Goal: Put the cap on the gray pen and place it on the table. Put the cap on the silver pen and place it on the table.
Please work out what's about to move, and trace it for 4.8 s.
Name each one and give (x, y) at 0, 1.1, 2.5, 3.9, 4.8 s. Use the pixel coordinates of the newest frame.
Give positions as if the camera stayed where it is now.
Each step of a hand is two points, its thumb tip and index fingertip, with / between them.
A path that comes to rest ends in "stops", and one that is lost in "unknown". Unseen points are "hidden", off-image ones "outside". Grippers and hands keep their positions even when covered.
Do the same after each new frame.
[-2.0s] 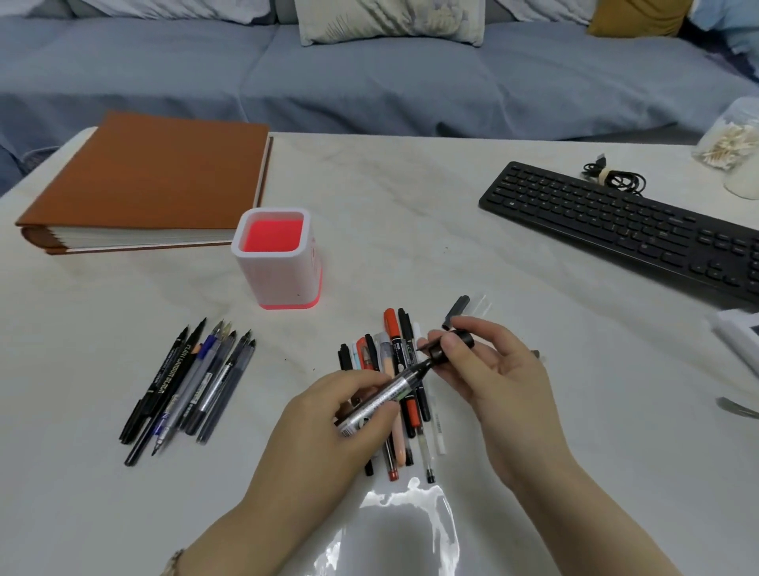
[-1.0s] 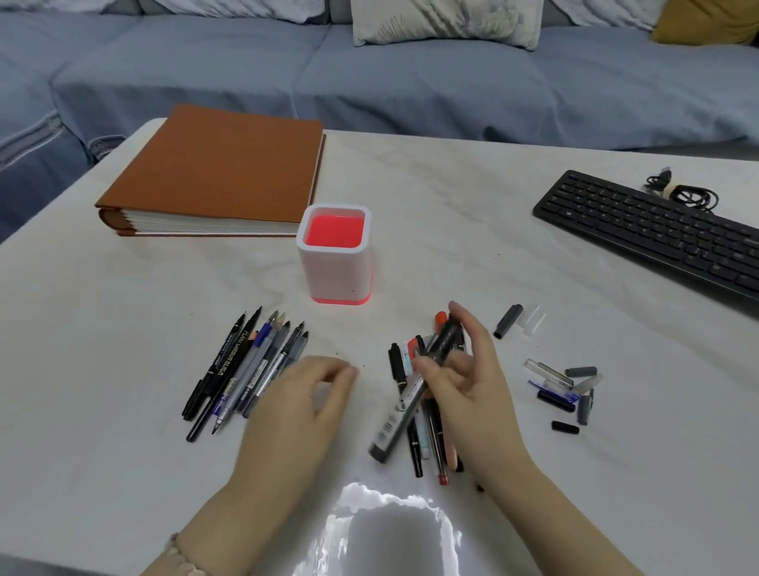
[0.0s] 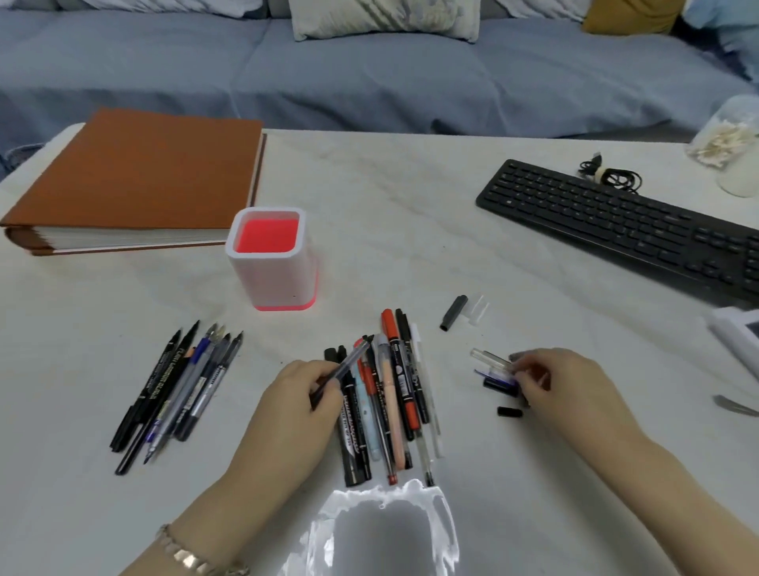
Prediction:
gray gel pen: (337, 375) (360, 374) (378, 404) (350, 387) (369, 427)
frosted clear pen cap: (472, 305) hidden (479, 353) (407, 362) (354, 350)
silver pen: (210, 387) (210, 387) (210, 387) (210, 387) (249, 372)
left hand: (338, 372)/(357, 371) (358, 381)/(381, 377) (384, 413)/(414, 397) (357, 401)/(365, 388) (228, 418)/(234, 412)
right hand: (518, 374)/(506, 376) (467, 322)/(476, 297) (482, 350)/(461, 356) (394, 352)/(393, 371) (351, 388)/(350, 371)

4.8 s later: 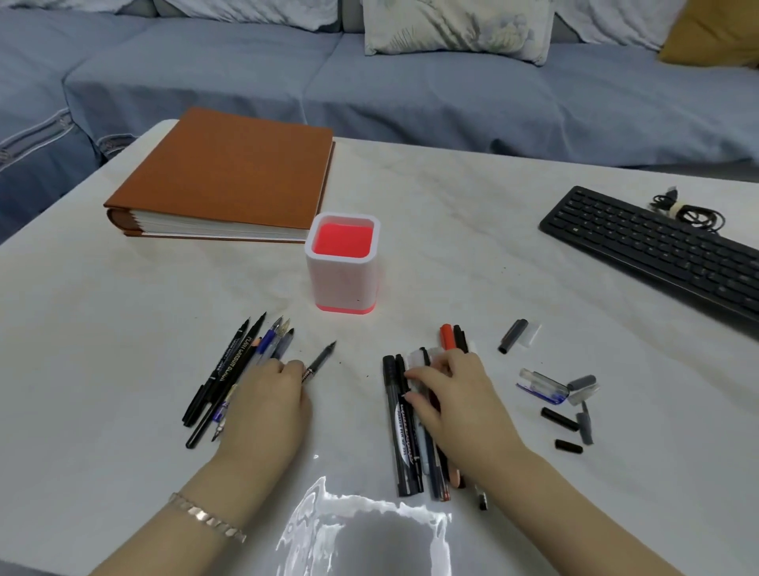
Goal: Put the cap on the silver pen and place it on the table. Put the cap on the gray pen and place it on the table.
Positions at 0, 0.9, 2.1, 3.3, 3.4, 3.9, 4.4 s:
silver pen: (313, 368) (401, 390) (442, 429) stops
dark gray pen cap: (512, 335) (511, 344) (510, 397) (434, 367) stops
gray gel pen: (282, 346) (282, 346) (282, 346) (301, 365) (315, 368) (409, 382) (432, 385)
frosted clear pen cap: (530, 335) (530, 335) (530, 335) (530, 335) (530, 335) (530, 335) (551, 353)
left hand: (288, 410)/(294, 405) (405, 396)/(425, 386) (436, 446)/(453, 442) (289, 380)/(282, 383) (304, 377)/(299, 380) (393, 385)/(405, 389) (414, 390)/(428, 392)
right hand: (409, 398)/(407, 381) (514, 346)/(509, 343) (483, 396)/(472, 409) (452, 404)/(438, 380) (463, 408)/(449, 383) (589, 381)/(574, 363) (552, 357)/(534, 345)

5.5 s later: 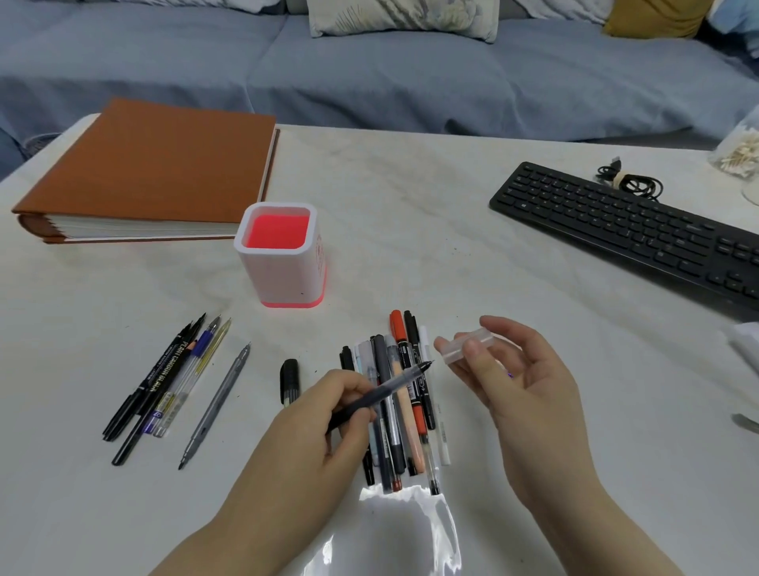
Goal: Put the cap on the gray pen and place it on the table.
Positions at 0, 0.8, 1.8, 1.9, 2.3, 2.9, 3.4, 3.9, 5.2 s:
gray gel pen: (377, 395) (382, 398) (401, 415) stops
frosted clear pen cap: (466, 344) (422, 361) (390, 349) stops
gray double-ended pen: (215, 406) (215, 406) (302, 364) (327, 363) (367, 376) (348, 365) (335, 362) (348, 381) (387, 389)
gray pen cap: (529, 357) (529, 357) (525, 360) (524, 360) (523, 361) (473, 349) (443, 371) (431, 391) hidden
gray pen cap with clip: (534, 399) (534, 399) (534, 399) (534, 399) (534, 399) hidden hidden hidden (530, 373)
left hand: (372, 403)/(389, 398) (367, 411)/(379, 420) (301, 369)/(311, 377) (323, 364)/(327, 378) (364, 373)/(364, 381) (350, 355)/(351, 344) (324, 354)/(322, 340) (352, 382)/(349, 367) (381, 398)/(394, 394)
right hand: (465, 340)/(475, 318) (398, 362)/(411, 318) (487, 371)/(466, 354) (531, 364)/(510, 341) (532, 358)/(518, 362) (464, 347)/(458, 318) (450, 371)/(453, 357) (427, 395)/(424, 384) (515, 374)/(498, 374)

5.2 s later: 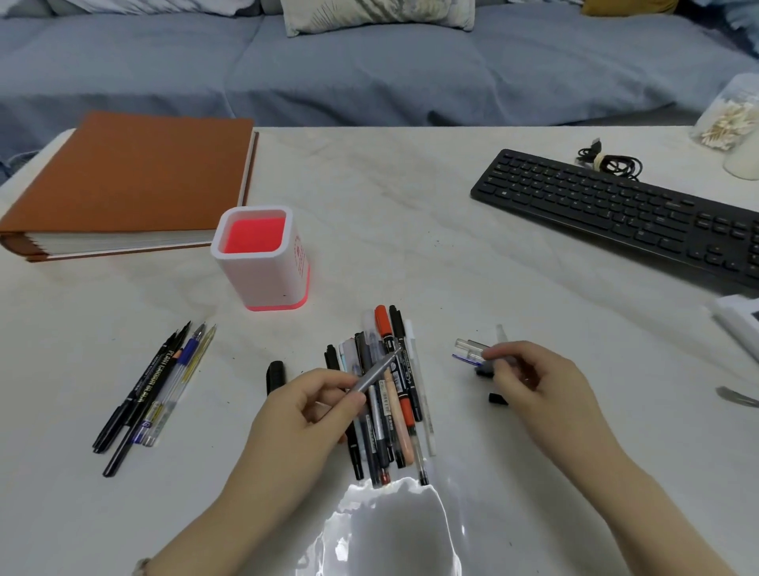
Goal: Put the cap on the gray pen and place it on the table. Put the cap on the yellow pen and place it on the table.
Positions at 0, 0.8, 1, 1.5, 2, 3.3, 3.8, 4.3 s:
gray double-ended pen: (361, 385) (357, 425) (346, 416) (256, 412) (307, 393) (329, 428) stops
gray pen cap: hidden hidden hidden hidden (289, 471) (341, 478) stops
gray pen cap with clip: (508, 360) (401, 405) (392, 392) (310, 375) (336, 316) (314, 359) stops
yellow pen: (181, 385) (181, 385) (181, 385) (181, 385) (181, 385) (341, 376) (335, 377) (342, 389)
clear pen cap with clip: (471, 348) (471, 348) (471, 348) (471, 348) (471, 348) (468, 345) (448, 329) (438, 345)
left hand: (361, 395)/(372, 389) (352, 429)/(371, 407) (341, 416)/(364, 413) (253, 418)/(263, 427) (177, 385)/(195, 380) (338, 380)/(350, 385) (333, 385)/(346, 395) (338, 398)/(357, 399)
right hand: (495, 362)/(477, 363) (410, 386)/(388, 397) (392, 377)/(378, 388) (288, 365)/(272, 382) (303, 340)/(300, 325) (489, 332)/(470, 331) (463, 336)/(454, 335) (450, 324)/(433, 335)

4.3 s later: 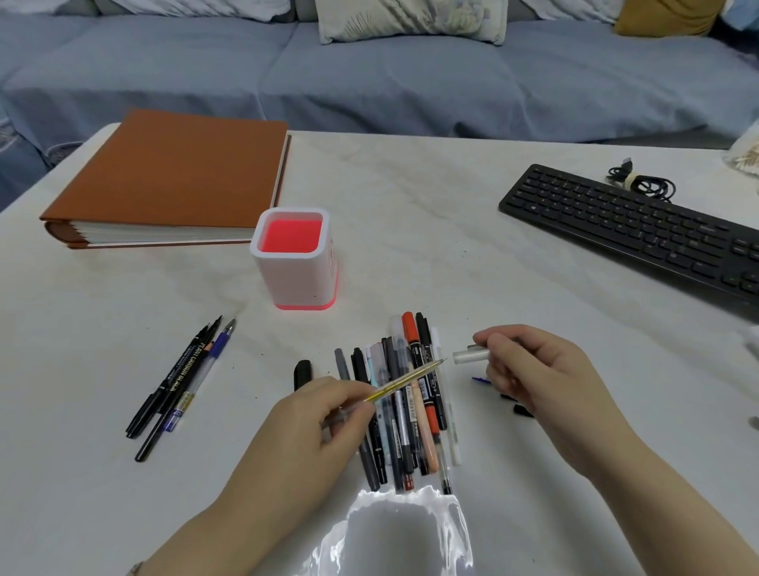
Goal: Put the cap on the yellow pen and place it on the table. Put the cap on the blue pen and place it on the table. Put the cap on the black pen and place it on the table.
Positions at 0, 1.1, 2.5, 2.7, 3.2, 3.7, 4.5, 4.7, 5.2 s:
yellow pen: (383, 392) (357, 409) (310, 399) stops
clear pen cap with clip: (473, 355) (391, 332) (312, 354) stops
blue pen: (200, 375) (200, 375) (371, 382) (376, 384) (383, 395) (405, 405) (371, 413) (361, 434) (371, 448)
clear and blue pen cap: (484, 380) (484, 380) (504, 362) (502, 357) (482, 355) (465, 376) (392, 335) (369, 359) (354, 366)
black pen with gold lettering: (183, 372) (183, 372) (183, 372) (183, 372) (183, 372) (183, 372) (189, 347) (188, 352) (248, 343)
left hand: (372, 400)/(394, 403) (234, 388)/(244, 382) (365, 383)/(373, 389) (370, 386)/(378, 394) (380, 402)/(391, 406) (399, 414)/(410, 397) (188, 376)/(187, 364) (193, 371)/(186, 367) (249, 349)/(240, 370)
right hand: (486, 335)/(469, 345) (362, 348)/(367, 312) (499, 361)/(500, 362) (503, 346)/(486, 348) (483, 341)/(464, 347) (449, 365)/(435, 379) (378, 342)/(383, 319) (354, 366)/(362, 324) (412, 395)/(401, 368)

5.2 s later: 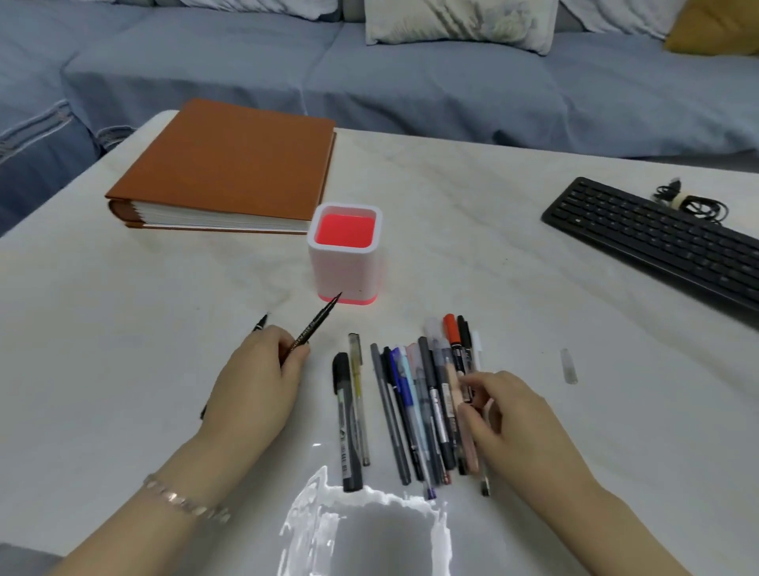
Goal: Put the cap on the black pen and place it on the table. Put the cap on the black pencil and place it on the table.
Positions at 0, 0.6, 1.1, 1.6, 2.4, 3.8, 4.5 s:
black pen with gold lettering: (310, 330) (445, 377) (481, 391) (490, 405) (505, 411) (441, 390) (454, 387)
black pen cap: (542, 412) (540, 406) (548, 404) (579, 385) (551, 393) (428, 340) (432, 344)
black pencil: (249, 366) (249, 366) (249, 366) (249, 366) (249, 366) (308, 390) (453, 389)
left hand: (304, 336)/(294, 356) (413, 383)/(430, 382) (439, 400)/(465, 401) (447, 412)/(472, 412) (461, 430)/(487, 423) (299, 395)/(298, 393) (408, 386)/(426, 390)
right hand: (459, 395)/(449, 369) (535, 402)/(532, 402) (526, 414)/(532, 399) (560, 387)/(556, 373) (550, 392)/(522, 391) (417, 347)/(422, 305) (571, 371)/(557, 354)

